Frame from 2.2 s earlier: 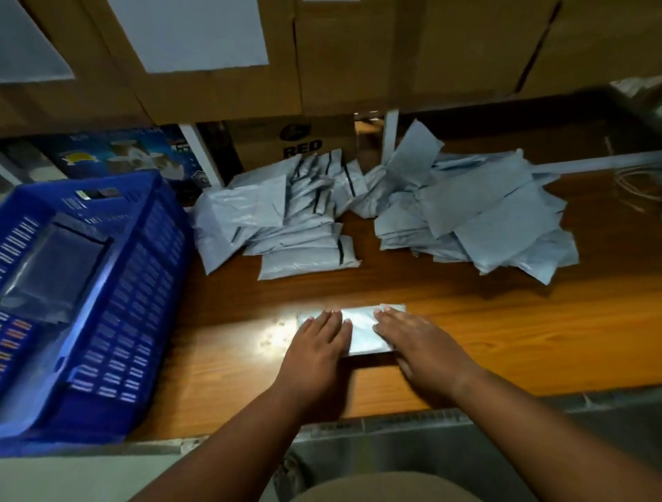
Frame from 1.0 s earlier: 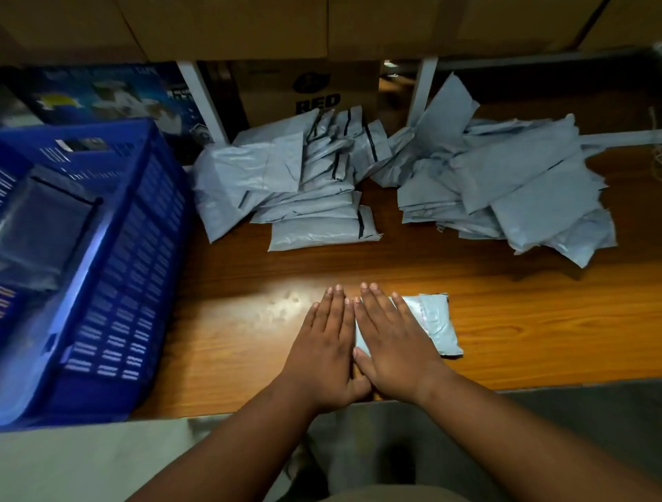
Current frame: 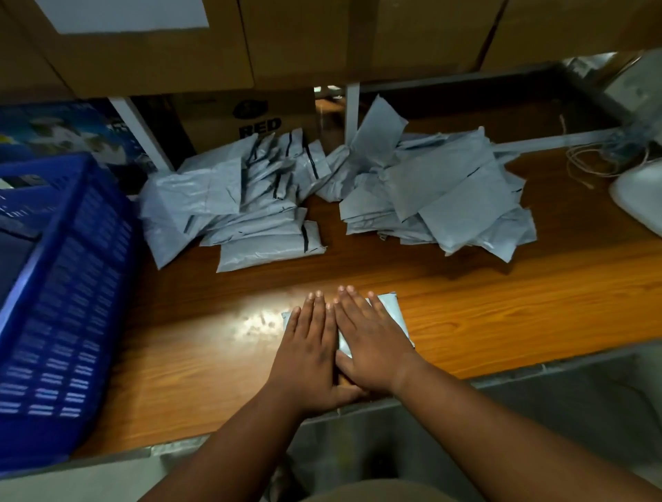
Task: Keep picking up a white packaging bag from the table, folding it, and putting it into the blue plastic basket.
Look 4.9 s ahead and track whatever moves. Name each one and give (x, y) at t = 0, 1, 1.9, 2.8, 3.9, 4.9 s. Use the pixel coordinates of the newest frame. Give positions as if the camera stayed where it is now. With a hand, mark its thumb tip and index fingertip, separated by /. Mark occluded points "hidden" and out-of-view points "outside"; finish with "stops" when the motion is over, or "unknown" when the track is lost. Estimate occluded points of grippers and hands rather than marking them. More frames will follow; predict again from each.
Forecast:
white packaging bag: (346, 328) (341, 330) (343, 328) (322, 302) outside (0, 268)
left hand: (368, 382)/(330, 305) (338, 337)/(325, 303) (356, 329)/(343, 295) (287, 312)/(273, 305) outside outside
right hand: (332, 345)/(334, 298) (355, 336)/(354, 297) (354, 340)/(351, 294) (352, 286)/(353, 279) outside outside

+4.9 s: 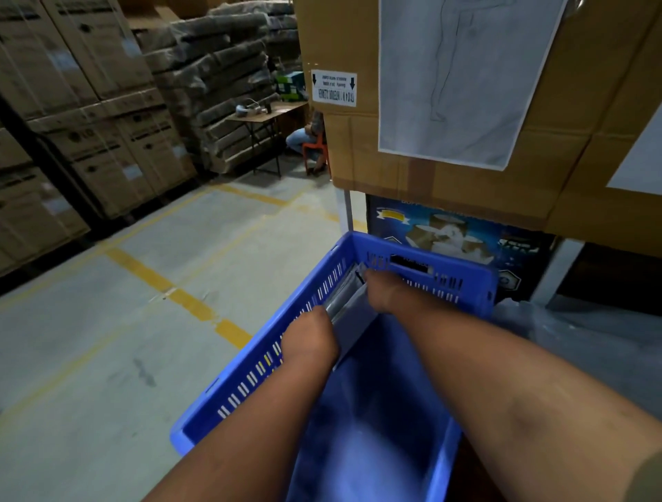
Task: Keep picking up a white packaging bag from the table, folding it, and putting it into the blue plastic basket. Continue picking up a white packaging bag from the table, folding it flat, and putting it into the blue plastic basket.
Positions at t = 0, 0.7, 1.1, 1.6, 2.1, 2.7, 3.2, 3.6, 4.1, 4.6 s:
white packaging bag: hidden hidden hidden (645, 389) (604, 371) outside outside outside outside outside
left hand: (322, 340)/(319, 326) (327, 351)/(320, 331) (428, 338)/(420, 314) outside (592, 372)/(603, 326) outside outside outside outside outside
right hand: (373, 289)/(369, 281) (370, 305)/(364, 289) (437, 322)/(434, 323) outside outside/(656, 353) outside outside outside outside outside

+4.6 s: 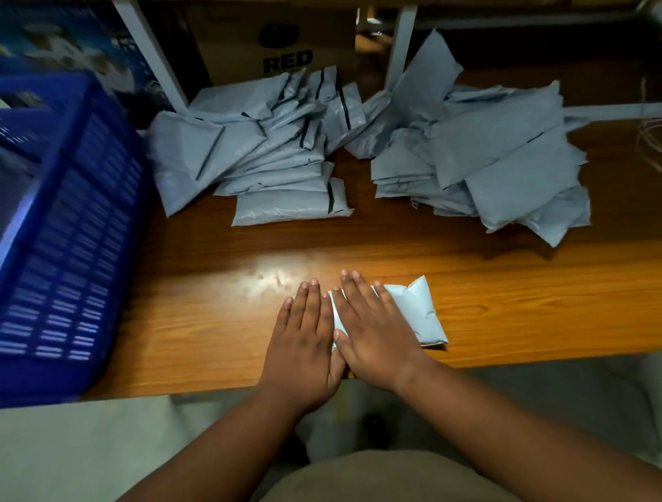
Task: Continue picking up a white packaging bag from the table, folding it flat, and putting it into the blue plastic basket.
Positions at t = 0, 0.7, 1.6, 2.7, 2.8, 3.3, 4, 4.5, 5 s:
white packaging bag: (370, 319) (368, 311) (367, 315) (347, 323) (341, 332) (277, 263) outside outside outside
left hand: (337, 343)/(324, 296) (367, 321)/(356, 284) (391, 307)/(375, 271) (359, 336)/(331, 297) (349, 343)/(322, 302) (248, 270)/(239, 259) outside outside outside
right hand: (337, 329)/(337, 288) (374, 325)/(366, 286) (402, 303)/(403, 268) (375, 316)/(373, 270) (365, 323)/(355, 275) (319, 230)/(323, 224) outside/(33, 26) outside outside/(9, 122)

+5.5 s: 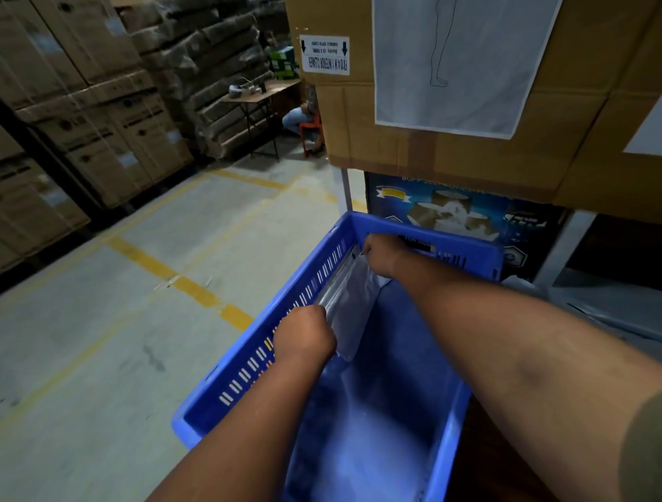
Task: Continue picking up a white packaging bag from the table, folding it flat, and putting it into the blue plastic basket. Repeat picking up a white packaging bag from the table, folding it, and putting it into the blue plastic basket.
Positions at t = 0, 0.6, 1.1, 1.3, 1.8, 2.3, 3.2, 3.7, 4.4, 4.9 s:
white packaging bag with black stripe: (645, 446) (645, 446) (645, 446) (645, 446) outside outside outside outside outside outside
left hand: (321, 331)/(319, 325) (326, 314)/(319, 312) (515, 314)/(499, 309) (640, 408)/(627, 350) (661, 501)/outside (649, 491)/(653, 447) outside outside outside outside
right hand: (372, 255)/(370, 254) (383, 267)/(376, 259) (532, 286)/(517, 289) outside/(656, 339) outside outside outside outside outside outside

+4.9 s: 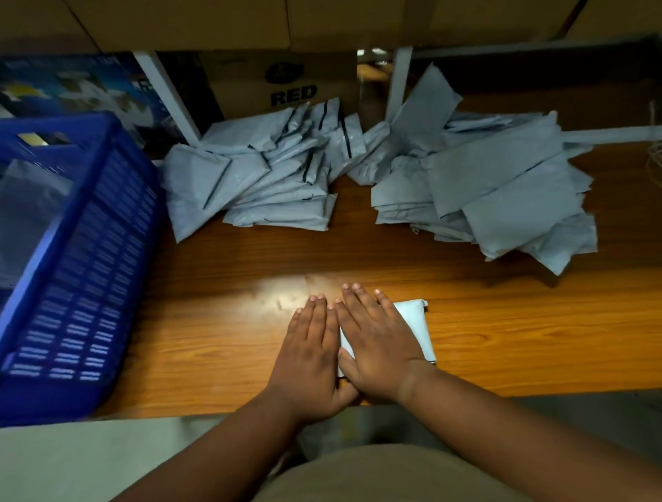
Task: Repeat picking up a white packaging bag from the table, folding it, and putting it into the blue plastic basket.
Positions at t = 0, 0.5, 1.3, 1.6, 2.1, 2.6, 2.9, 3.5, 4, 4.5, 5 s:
white packaging bag with black stripe: (367, 338) (363, 333) (358, 334) (359, 332) (351, 336) (356, 336) (351, 337) (343, 312) (193, 200) (9, 188) (50, 215)
left hand: (356, 374)/(333, 309) (372, 352)/(363, 304) (368, 353)/(360, 306) (368, 354)/(359, 307) (338, 312)/(324, 316) (339, 309)/(326, 315) (351, 363)/(333, 296) (321, 334)/(312, 306) (136, 226)/(116, 215) outside outside
right hand: (338, 346)/(339, 300) (375, 346)/(374, 301) (372, 346)/(373, 298) (371, 346)/(371, 297) (371, 301)/(379, 299) (370, 300)/(381, 305) (367, 355)/(358, 296) (369, 328)/(360, 303) (230, 187)/(221, 156) (10, 155)/outside (18, 167)/(16, 172)

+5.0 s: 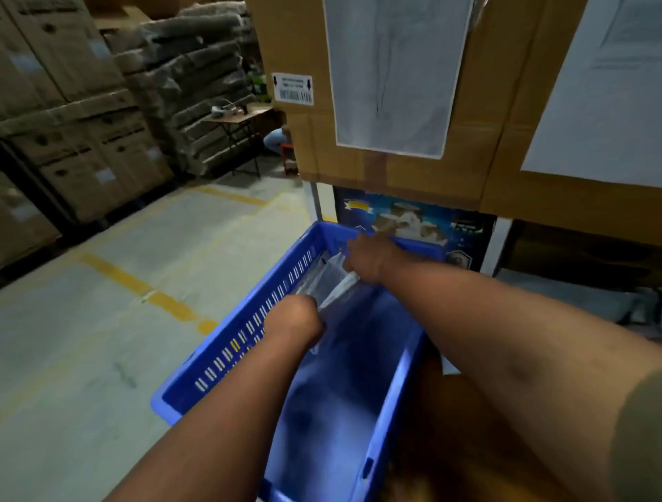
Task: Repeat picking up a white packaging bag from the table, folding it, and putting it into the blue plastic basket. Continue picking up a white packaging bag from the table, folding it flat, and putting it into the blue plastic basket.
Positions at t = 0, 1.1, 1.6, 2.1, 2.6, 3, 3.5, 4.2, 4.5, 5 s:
white packaging bag with black stripe: (336, 297) (333, 304) (313, 300) stops
small white packaging bag: (486, 316) (486, 316) (486, 316) (486, 316) (494, 314) (554, 326) outside outside outside outside
left hand: (320, 326)/(308, 318) (318, 318)/(304, 313) (381, 281)/(379, 264) (536, 368)/(514, 338) (505, 341)/(504, 324) (561, 331)/(559, 339) outside outside outside outside
right hand: (359, 267)/(350, 267) (342, 270)/(332, 260) (391, 275)/(376, 268) (575, 354)/(565, 333) (550, 370)/(546, 343) (581, 397)/(595, 352) outside outside outside outside

